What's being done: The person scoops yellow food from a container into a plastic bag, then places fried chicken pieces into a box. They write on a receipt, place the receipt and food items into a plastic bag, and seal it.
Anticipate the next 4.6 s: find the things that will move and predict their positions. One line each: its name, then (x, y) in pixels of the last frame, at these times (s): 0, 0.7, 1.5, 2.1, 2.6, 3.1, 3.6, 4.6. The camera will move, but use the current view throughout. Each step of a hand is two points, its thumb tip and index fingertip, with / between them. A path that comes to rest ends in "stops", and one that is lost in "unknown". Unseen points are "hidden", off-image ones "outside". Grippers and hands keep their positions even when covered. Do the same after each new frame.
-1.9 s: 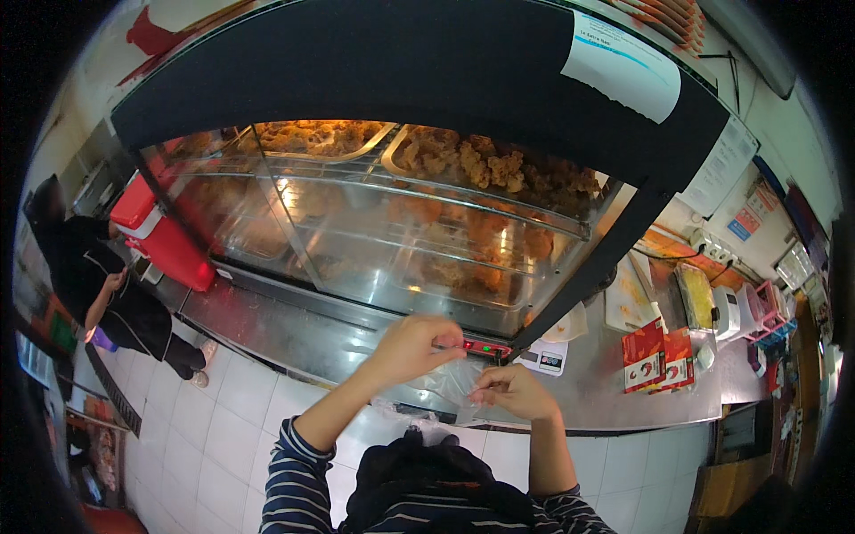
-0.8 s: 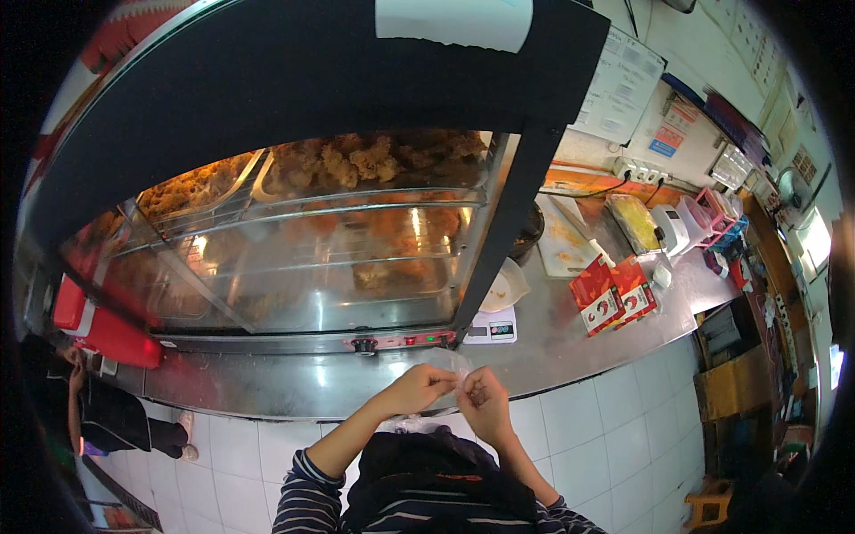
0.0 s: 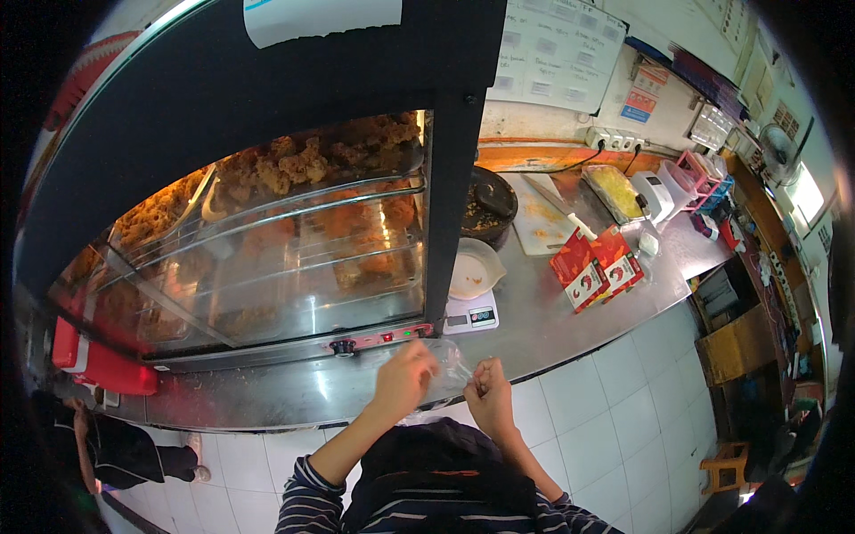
clear plastic glove: (446, 366) (412, 357) (138, 426) (129, 349) (146, 248) (154, 250) (150, 268) (142, 331)
sliding glass door: (140, 294) (140, 294) (140, 294) (170, 294) (322, 244) (322, 244) (322, 244) (244, 265)
left hand: (426, 366)/(429, 365) (394, 354)/(418, 345) (139, 402)/(120, 393) (121, 319)/(115, 311) (159, 241)/(156, 235) (166, 246)/(161, 234) (162, 262)/(159, 241) (160, 325)/(156, 320)
right hand: (468, 383)/(478, 374) (422, 412)/(425, 397) (190, 446)/(183, 441) (223, 350)/(198, 330) (267, 460)/(257, 444) (267, 450)/(261, 437) (275, 448)/(270, 437) (205, 321)/(197, 287)

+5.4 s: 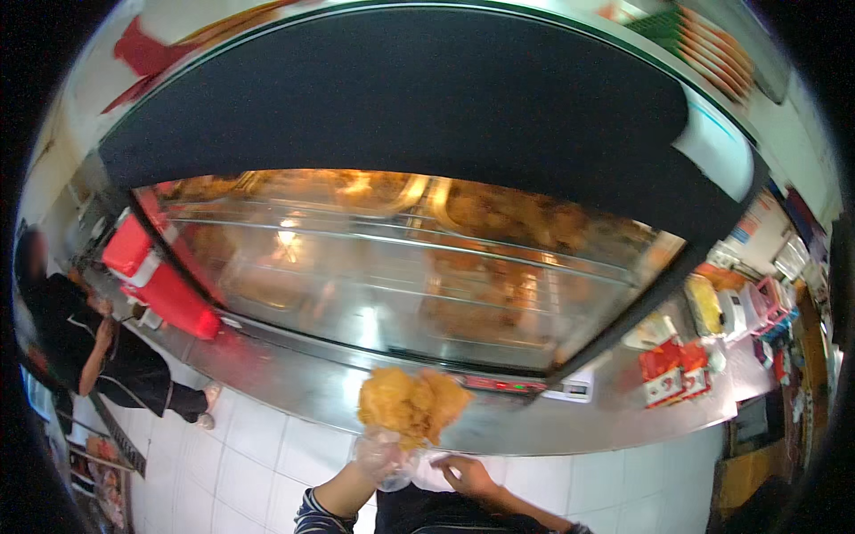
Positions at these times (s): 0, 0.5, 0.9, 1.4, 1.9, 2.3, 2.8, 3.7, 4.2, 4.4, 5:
clear plastic glove: (385, 457) (618, 406) (595, 342) (574, 294) (575, 302) (561, 294) (554, 293) (548, 292) (568, 281) (571, 283) (630, 274)
fried chicken piece: (387, 398) (657, 354) (598, 273) (594, 273) (598, 269) (592, 276) (588, 276) (579, 277) (595, 279) (597, 276) (664, 262)
fried chicken piece: (436, 405) (658, 375) (631, 322) (607, 283) stops
black stone pestle: hidden (659, 281) (622, 272) (659, 237) (636, 243) (631, 247) (613, 248) (591, 267) (591, 273) (613, 256) (635, 269)
left hand: (384, 425)/(395, 383) (631, 375)/(637, 365) (589, 283)/(577, 274) (597, 302)/(571, 269) (592, 293)/(575, 280) (572, 293)/(567, 273) (563, 280)/(559, 267) (557, 279)/(552, 276) (582, 295)/(576, 263) (584, 300)/(579, 269) (642, 270)/(645, 263)
right hand: (437, 462)/(428, 455) (627, 352)/(626, 347) (590, 284)/(592, 276) (635, 252)/(634, 242) (613, 260)/(610, 249) (609, 266)/(608, 257) (599, 264)/(600, 252) (585, 271)/(584, 263) (587, 273)/(587, 260) (606, 267)/(607, 250) (676, 326)/(678, 315)

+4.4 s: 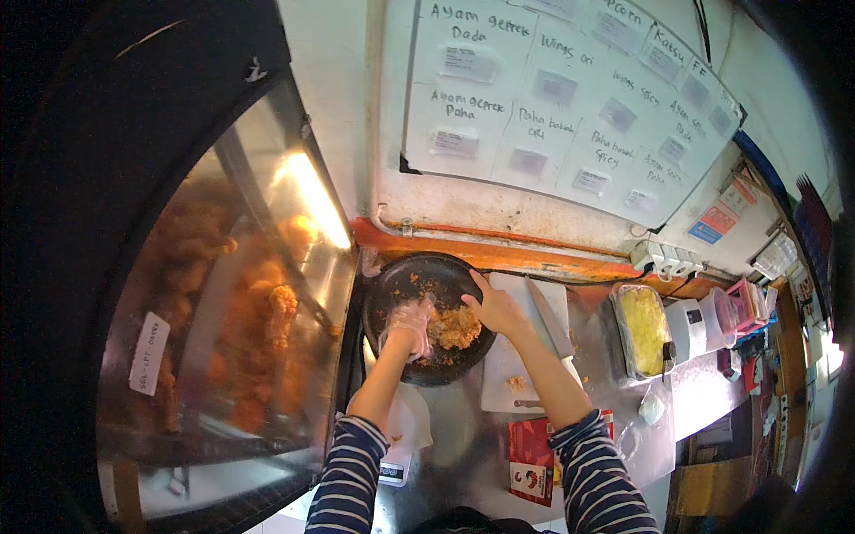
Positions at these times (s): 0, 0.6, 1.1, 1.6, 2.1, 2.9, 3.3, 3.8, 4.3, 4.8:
clear plastic glove: (409, 324) (457, 342) (523, 423) (522, 431) (446, 326) (576, 422) (554, 419) (601, 417) (394, 445) (365, 345)
fried chicken piece: (430, 324) (510, 335) (538, 440) (530, 448) (544, 447) stops
fried chicken piece: (458, 327) (458, 327) (458, 327) (458, 327) (450, 323) (596, 435) (567, 417) hidden hidden hidden
black stone pestle: (473, 286) (467, 343) stops
red takeaway box: (530, 462) (530, 462) (509, 469) (516, 470) (534, 459) stops
red takeaway box: (601, 430) (601, 430) (601, 430) (601, 430) (592, 448) (593, 459) (569, 447) (583, 445) stops
left hand: (427, 349)/(426, 303) (485, 333)/(502, 315) (527, 445)/(525, 442) (533, 445)/(527, 433) (469, 328)/(446, 307) (597, 433)/(594, 435) (542, 443)/(544, 423) (615, 445)/(631, 405) (422, 475)/(416, 443) (407, 363)/(375, 354)
right hand: (463, 301)/(473, 272) (553, 413)/(564, 390) (516, 479)/(520, 463) (526, 469)/(548, 455) (596, 470)/(600, 464) (567, 480)/(570, 460) (557, 449)/(581, 440) (621, 452)/(625, 444) (418, 375)/(419, 381) (428, 335)/(421, 331)

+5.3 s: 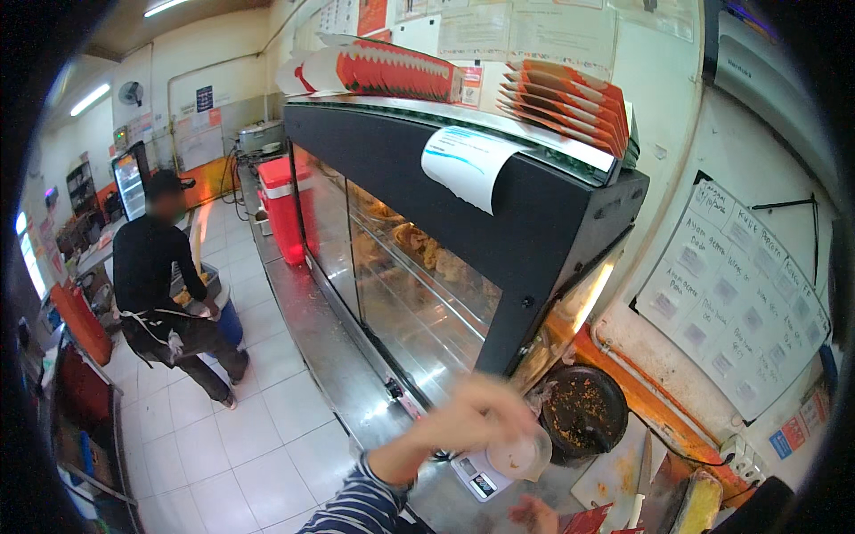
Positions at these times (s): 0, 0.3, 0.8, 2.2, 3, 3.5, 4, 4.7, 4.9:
red takeaway box: (584, 521) (584, 521) outside outside hidden hidden hidden hidden hidden
white receipt with blue highlights: (466, 166) (463, 157) (548, 530) outside hidden hidden hidden hidden hidden
left hand: (520, 426)/(513, 430) (432, 159)/(393, 128) outside outside unknown
right hand: (528, 498)/(516, 499) outside outside outside unknown

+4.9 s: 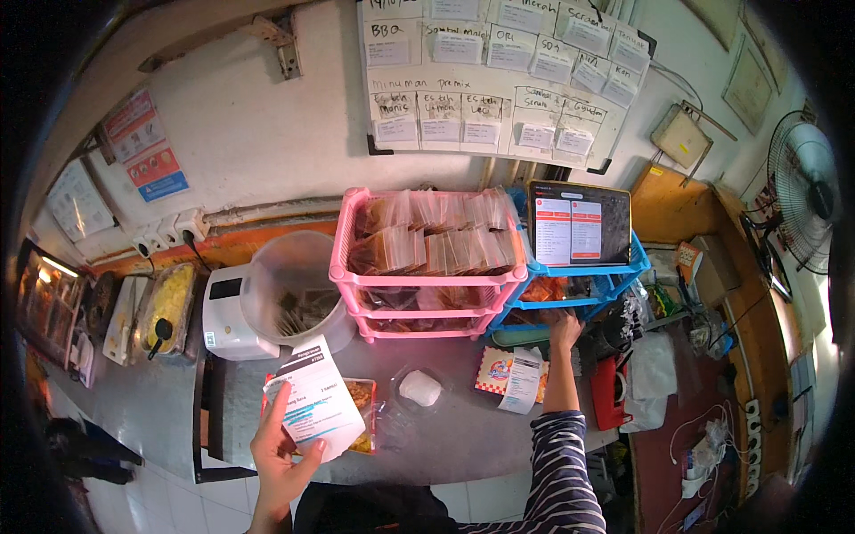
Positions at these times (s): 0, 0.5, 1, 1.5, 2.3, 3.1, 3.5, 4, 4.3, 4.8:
white receipt with blue highlights: (317, 400) (266, 393) (255, 402) (247, 409) (151, 408) (148, 413) (271, 427) (282, 425) stops
small sauce sachet: (558, 312) (544, 342) (344, 405) hidden hidden hidden hidden hidden hidden hidden
green sauce sachet: hidden hidden hidden hidden hidden (327, 278) (330, 303) (303, 417) (333, 418) (351, 420)
left hand: (319, 442)/(285, 384) (288, 427)/(262, 392) (312, 441)/(293, 416) (286, 447)/(252, 419) (162, 444)/(141, 398) (155, 456)/(141, 410) (288, 445)/(269, 415) (294, 441)/(285, 420) (296, 439)/(285, 417) (298, 431)/(299, 423)
right hand: (553, 315)/(553, 312) (541, 335)/(541, 338) (349, 378)/(346, 385) (358, 366)/(363, 366) (324, 295)/(326, 286) (322, 279)/(324, 270) (332, 289)/(340, 275) (297, 398)/(304, 386) (330, 395)/(343, 379) (352, 407)/(362, 392)

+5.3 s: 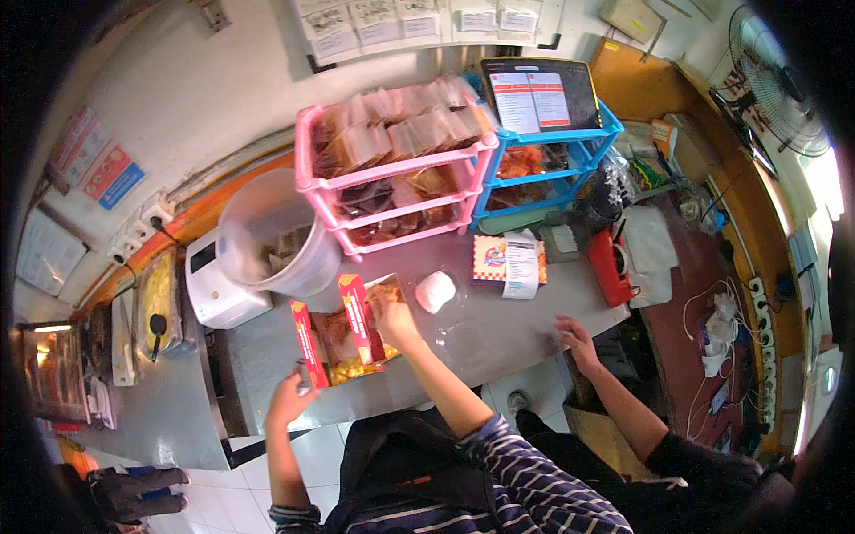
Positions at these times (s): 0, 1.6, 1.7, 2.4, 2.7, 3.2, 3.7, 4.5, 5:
white receipt with blue highlights: (302, 376) (480, 243) (479, 243) (459, 252) (470, 248) (544, 321) (530, 323) stops
black pen: hidden (619, 244) (618, 244) (542, 277) (555, 266) (592, 314) (555, 352) (561, 346) (555, 342)
left hand: (316, 390)/(308, 369) (504, 294)/(489, 242) (504, 293)/(488, 242) (492, 293)/(456, 256) (503, 289)/(467, 257) (540, 328)/(534, 307) (533, 350)/(519, 320) stops
right hand: (378, 305)/(380, 302) (615, 249)/(624, 245) (615, 249)/(623, 245) (531, 276)/(532, 282) (539, 268)/(543, 272) (607, 303)/(589, 306) (542, 344)/(544, 346) (544, 341)/(546, 342) (535, 332)/(538, 333)

